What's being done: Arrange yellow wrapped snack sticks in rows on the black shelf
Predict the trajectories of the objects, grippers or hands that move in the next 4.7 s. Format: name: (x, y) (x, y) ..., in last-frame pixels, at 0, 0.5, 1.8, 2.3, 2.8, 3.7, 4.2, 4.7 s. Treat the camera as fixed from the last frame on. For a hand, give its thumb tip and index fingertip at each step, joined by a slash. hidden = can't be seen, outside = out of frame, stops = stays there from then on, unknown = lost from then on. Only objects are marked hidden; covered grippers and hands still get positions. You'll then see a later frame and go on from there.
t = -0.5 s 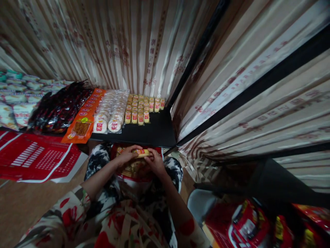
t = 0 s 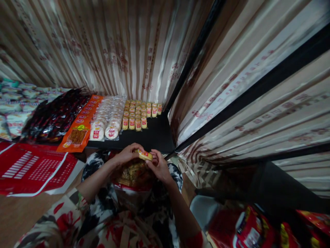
yellow wrapped snack stick: (145, 155) (150, 147) (150, 116) stops
left hand: (139, 156)/(144, 153) (147, 144)/(157, 141) (155, 121)/(153, 119) (155, 121)/(155, 118) (157, 136)/(156, 131) (136, 176)/(137, 177) (135, 179)/(137, 182) (141, 179)/(141, 172)
right hand: (148, 161)/(151, 152) (152, 150)/(152, 149) (154, 120)/(153, 119) (153, 121)/(152, 120) (154, 132)/(152, 128) (147, 175)/(145, 171) (146, 176)/(144, 175) (145, 177)/(144, 172)

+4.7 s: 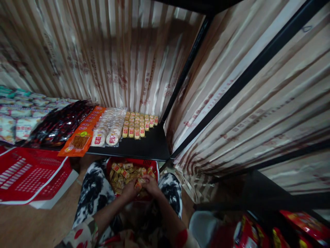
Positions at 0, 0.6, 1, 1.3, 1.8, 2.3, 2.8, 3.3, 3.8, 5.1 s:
yellow wrapped snack stick: (139, 184) (144, 164) (148, 151) (152, 141) (154, 132) (149, 127) (147, 128) stops
left hand: (138, 187)/(138, 180) (143, 165)/(143, 163) (147, 152)/(146, 150) (150, 143)/(150, 142) (153, 134)/(153, 132) (151, 134)/(151, 130) (151, 133)/(151, 130) (152, 138)/(153, 136) (149, 172)/(151, 163) (130, 179)/(135, 172)
right hand: (142, 185)/(141, 179) (148, 163)/(150, 157) (149, 156)/(149, 152) (153, 146)/(154, 142) (155, 136)/(156, 133) (151, 132)/(151, 130) (151, 134)/(149, 130) (153, 139)/(152, 134) (151, 159)/(147, 155) (140, 176)/(138, 175)

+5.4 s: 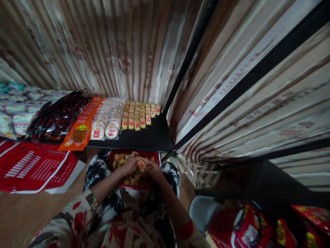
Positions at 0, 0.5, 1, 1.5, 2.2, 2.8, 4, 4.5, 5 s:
yellow wrapped snack stick: (141, 165) (149, 153) (157, 130) (158, 118) (154, 115) stops
left hand: (137, 163)/(145, 161) (144, 150)/(154, 141) (154, 135)/(154, 127) (160, 123)/(160, 122) (159, 121)/(158, 119) (161, 127)/(160, 123) (148, 173)/(150, 173) (147, 169)/(149, 169) unknown
right hand: (144, 167)/(144, 166) (150, 155)/(150, 151) (157, 134)/(158, 132) (160, 123)/(160, 121) (157, 122)/(156, 119) (159, 127)/(157, 122) (151, 163)/(151, 162) (152, 163)/(151, 161) (149, 164)/(147, 154)

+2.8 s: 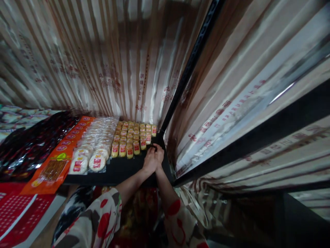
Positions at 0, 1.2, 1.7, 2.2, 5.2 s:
yellow wrapped snack stick: hidden hidden (140, 203) (136, 207) (155, 135)
left hand: (156, 154)/(155, 149) (140, 220)/(143, 220) (139, 215)/(141, 214) unknown
right hand: (154, 152)/(152, 146) (145, 202)/(145, 199) (146, 203)/(145, 199) (141, 211)/(140, 193) (155, 139)/(157, 134)

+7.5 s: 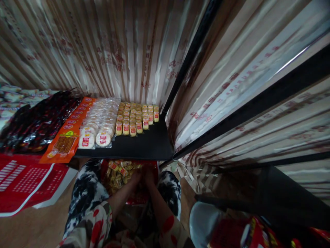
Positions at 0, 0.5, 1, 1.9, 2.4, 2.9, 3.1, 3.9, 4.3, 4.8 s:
yellow wrapped snack stick: hidden (141, 166) (141, 172) (156, 139) (156, 123) (152, 122) stops
right hand: (145, 172)/(143, 169) (148, 171)/(146, 167) (144, 178)/(143, 172) (156, 143)/(159, 136) (155, 126)/(159, 122) (153, 125)/(154, 122) (153, 125)/(154, 122) (155, 145)/(155, 141) (145, 174)/(142, 173) (140, 183)/(136, 179)

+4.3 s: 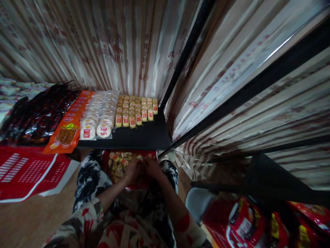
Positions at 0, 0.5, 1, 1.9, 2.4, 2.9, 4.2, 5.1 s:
yellow wrapped snack stick: hidden hidden (137, 166) (148, 142) (159, 125) (160, 113) (157, 112) (155, 113)
right hand: (145, 163)/(142, 163) (140, 172)/(136, 169) (142, 169)/(139, 165) (148, 150)/(150, 141) unknown

